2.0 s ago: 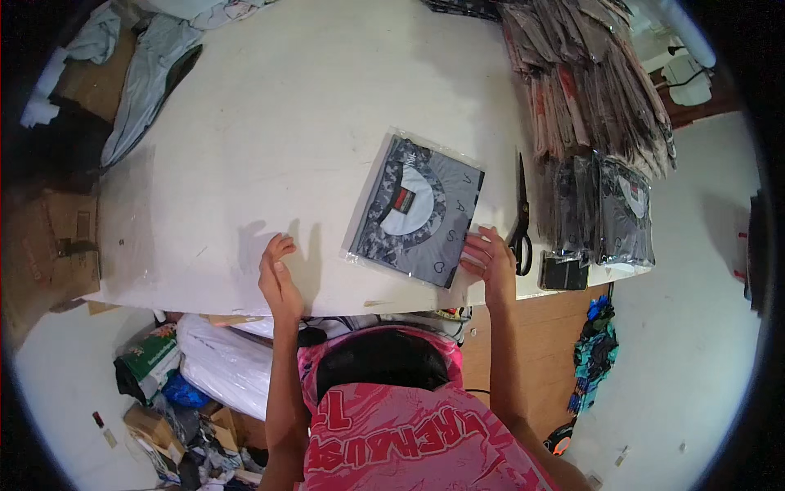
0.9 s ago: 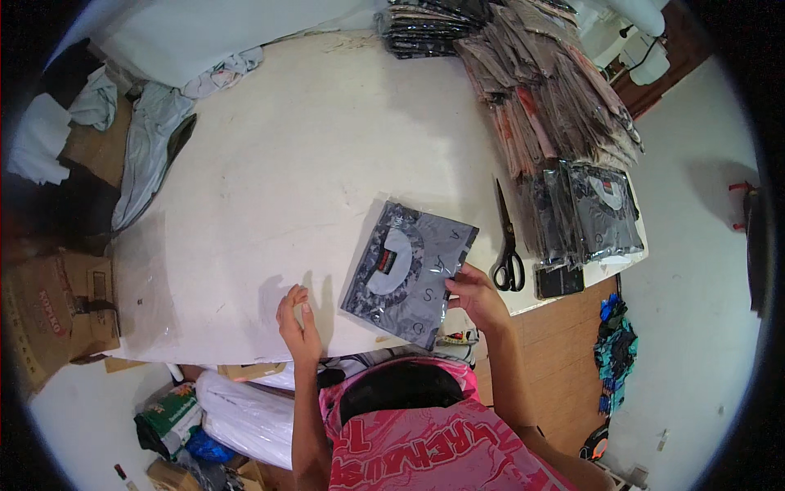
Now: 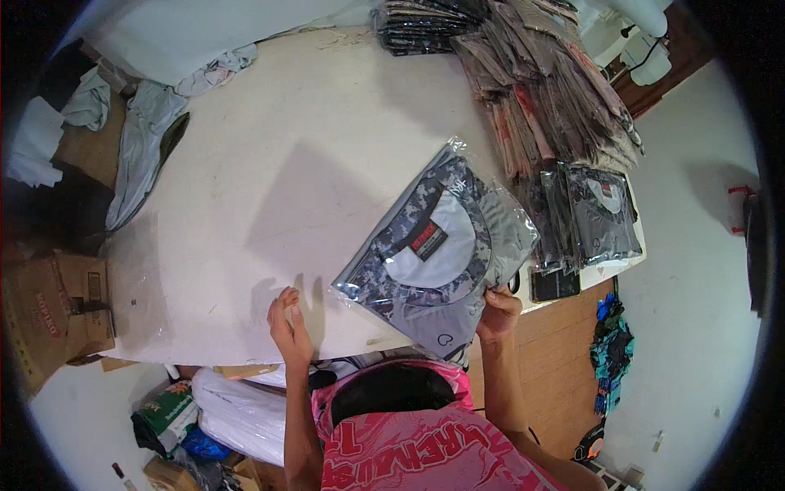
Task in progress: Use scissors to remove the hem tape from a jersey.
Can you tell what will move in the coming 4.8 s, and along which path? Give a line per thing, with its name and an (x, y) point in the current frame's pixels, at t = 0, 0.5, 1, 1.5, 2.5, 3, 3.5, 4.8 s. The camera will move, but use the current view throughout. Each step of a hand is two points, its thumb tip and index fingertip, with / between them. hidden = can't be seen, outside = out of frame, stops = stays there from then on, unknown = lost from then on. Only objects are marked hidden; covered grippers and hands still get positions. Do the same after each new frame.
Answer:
gray camo-collar shirt in clear plastic bag: (438, 252) (597, 252) (599, 216) (589, 217) (600, 211) stops
light gray jersey with olive hem: (146, 145) (146, 145) (146, 145) (146, 145) (146, 145) (146, 145) (146, 145) (225, 194)
left hand: (294, 307)/(289, 291) (288, 306)/(283, 291) (286, 303)/(288, 292) (286, 304)/(291, 295) (290, 299)/(276, 288) (226, 246)/(206, 236) (190, 181)/(173, 181) (347, 284)/(344, 275)
right hand: (491, 297)/(484, 260) (619, 302)/(620, 281) (627, 252)/(621, 255) (615, 238)/(625, 245) (327, 317)/(327, 289) (292, 288)/(286, 259) (271, 241)/(276, 207) (360, 251)/(342, 233)

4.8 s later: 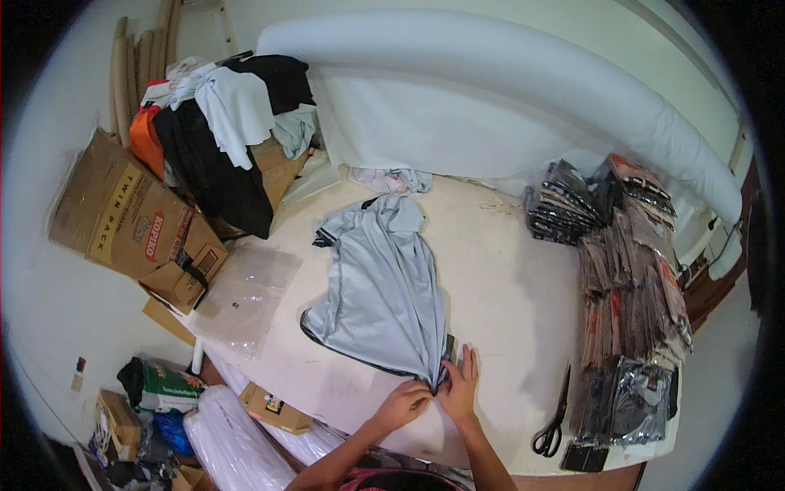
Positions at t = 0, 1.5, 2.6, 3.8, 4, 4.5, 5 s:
light gray jersey with olive hem: (380, 288) (424, 317) (424, 344) (425, 354) (423, 356) (425, 358) (430, 358)
large black tailor's scissors: (558, 415) (558, 415) (556, 415) (496, 446) (468, 455) stops
left hand: (427, 402)/(429, 394) (331, 366)/(332, 347) (346, 396)/(350, 405) (393, 409)/(391, 398) (404, 414)/(402, 404) (413, 419)/(409, 409) (418, 420)/(412, 407)
right hand: (450, 383)/(445, 363) (531, 392)/(538, 378) (533, 441)/(540, 430) (468, 484)/(483, 482) outside/(467, 477) (451, 481)/(483, 474) (455, 478)/(484, 479)

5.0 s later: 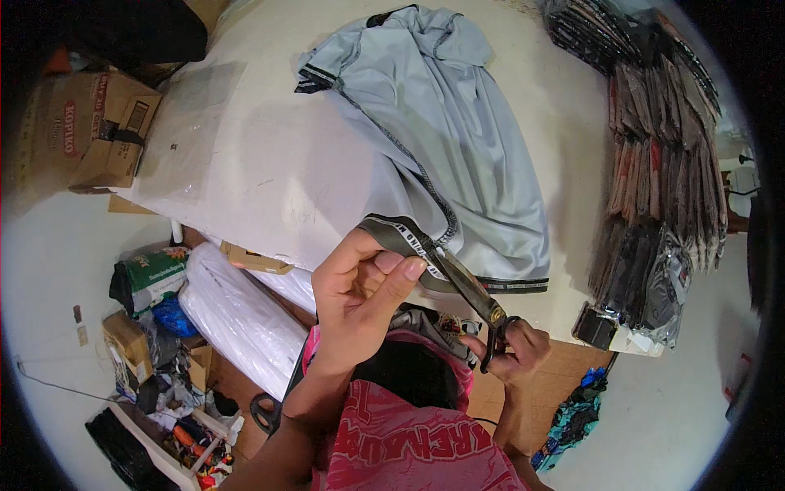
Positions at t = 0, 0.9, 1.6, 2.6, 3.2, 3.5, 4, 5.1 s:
light gray jersey with olive hem: (437, 147) (448, 151) (447, 154) (446, 153) (448, 159) (450, 157) (456, 157) (458, 162)
large black tailor's scissors: (486, 307) (505, 306) (495, 312) (507, 303) stops
left hand: (417, 263)/(407, 239) (416, 272)/(405, 245) (381, 241)/(380, 219) (426, 247)/(406, 204) (430, 256)/(414, 215) (430, 253)/(413, 211) (432, 260)/(412, 218) (443, 265)/(420, 214)
right hand: (463, 339)/(500, 345) (472, 339)/(508, 348) (469, 350)/(512, 345) (497, 331)/(528, 349) (493, 338)/(526, 337) (492, 334)/(524, 339) (497, 330)/(528, 354) (490, 335)/(525, 344)

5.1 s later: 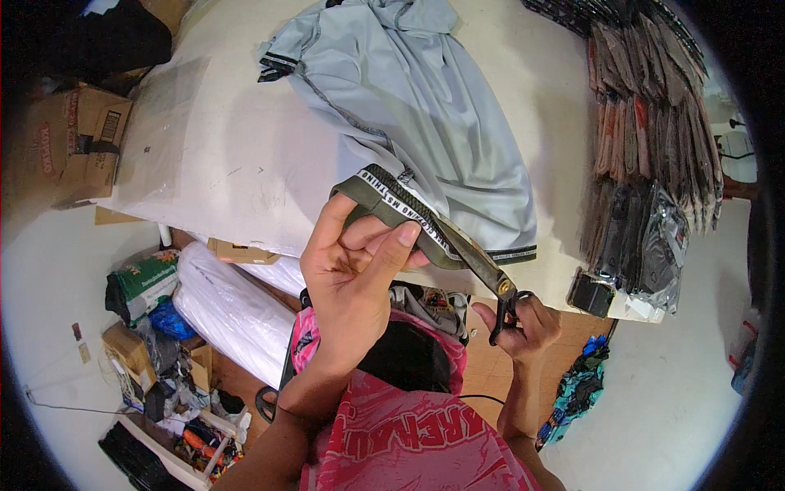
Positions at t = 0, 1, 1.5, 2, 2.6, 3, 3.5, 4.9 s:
large black tailor's scissors: (494, 276) (498, 279) (497, 276) (498, 273) (501, 278) (501, 277) (499, 273) (505, 262)
left hand: (404, 231)/(375, 180) (404, 229)/(372, 177) (416, 233)/(388, 178) (425, 237)/(397, 185) (425, 234)/(387, 173) (427, 245)/(388, 181) (429, 246)/(386, 180) (399, 217)/(373, 160)

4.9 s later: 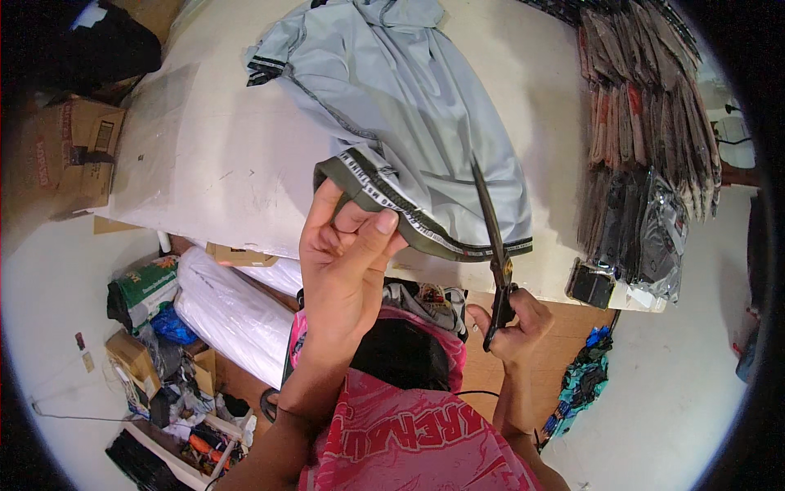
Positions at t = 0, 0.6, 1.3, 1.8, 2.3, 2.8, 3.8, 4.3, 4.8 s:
light gray jersey with olive hem: (405, 115) (423, 114) (420, 127) (412, 129) (409, 129) (406, 125) (375, 108) (379, 115) (365, 116)
large black tailor's scissors: (499, 255) (554, 188) (541, 212) (530, 242) (526, 226) (534, 210) (536, 206) (535, 204) (554, 205)
left hand: (383, 213)/(357, 157) (414, 240)/(399, 214) (353, 222)/(338, 203) (255, 225)/(249, 216) (257, 210)/(252, 211) (253, 206)/(251, 203) (198, 165)/(193, 168) (233, 170)/(209, 155) (224, 182)/(226, 176)
right hand: (462, 315)/(501, 309) (475, 255)/(501, 257) (486, 266)/(497, 271) (494, 285)/(501, 288) (491, 268)/(500, 270) (506, 245)/(519, 233) (499, 246)/(511, 252) (501, 240)/(509, 246) (519, 242)/(526, 245)

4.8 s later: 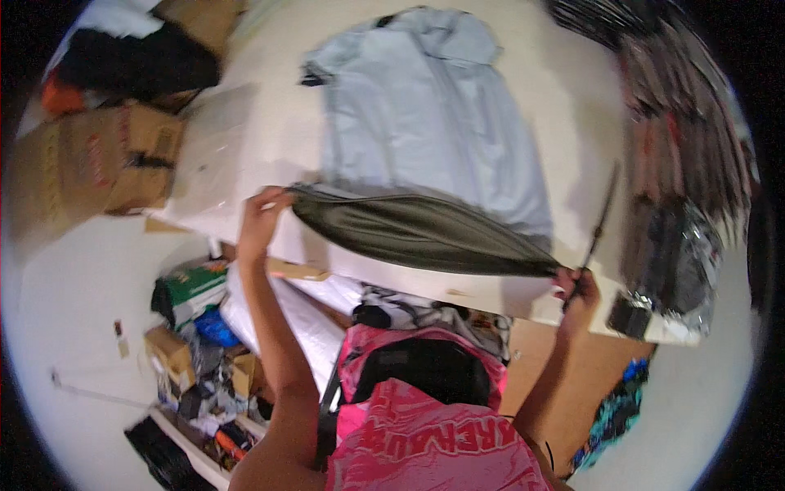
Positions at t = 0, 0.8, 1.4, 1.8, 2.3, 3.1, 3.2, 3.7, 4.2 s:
light gray jersey with olive hem: (423, 147) (426, 149) (448, 149) (444, 155) (439, 155) (451, 158) (450, 156) (451, 160) (421, 162)
large black tailor's scissors: (596, 236) (607, 242) (531, 227) (560, 257) (567, 247) (573, 248) (571, 247) (575, 251) (582, 260)
left hand: (285, 201)/(288, 196) (305, 227)/(286, 236) (371, 229)/(374, 203) (349, 238)/(347, 238) (339, 224)/(355, 250) (407, 232)/(426, 231) (409, 231)/(428, 230) (391, 252)/(409, 244) (314, 220)/(304, 205)
right hand: (562, 271)/(569, 275) (578, 271)/(581, 275) (500, 279)/(511, 275) (525, 297)/(542, 286) (531, 285)/(545, 277) (539, 283)/(549, 279) (539, 283)/(548, 278) (541, 285)/(549, 281) (548, 290)/(555, 288)

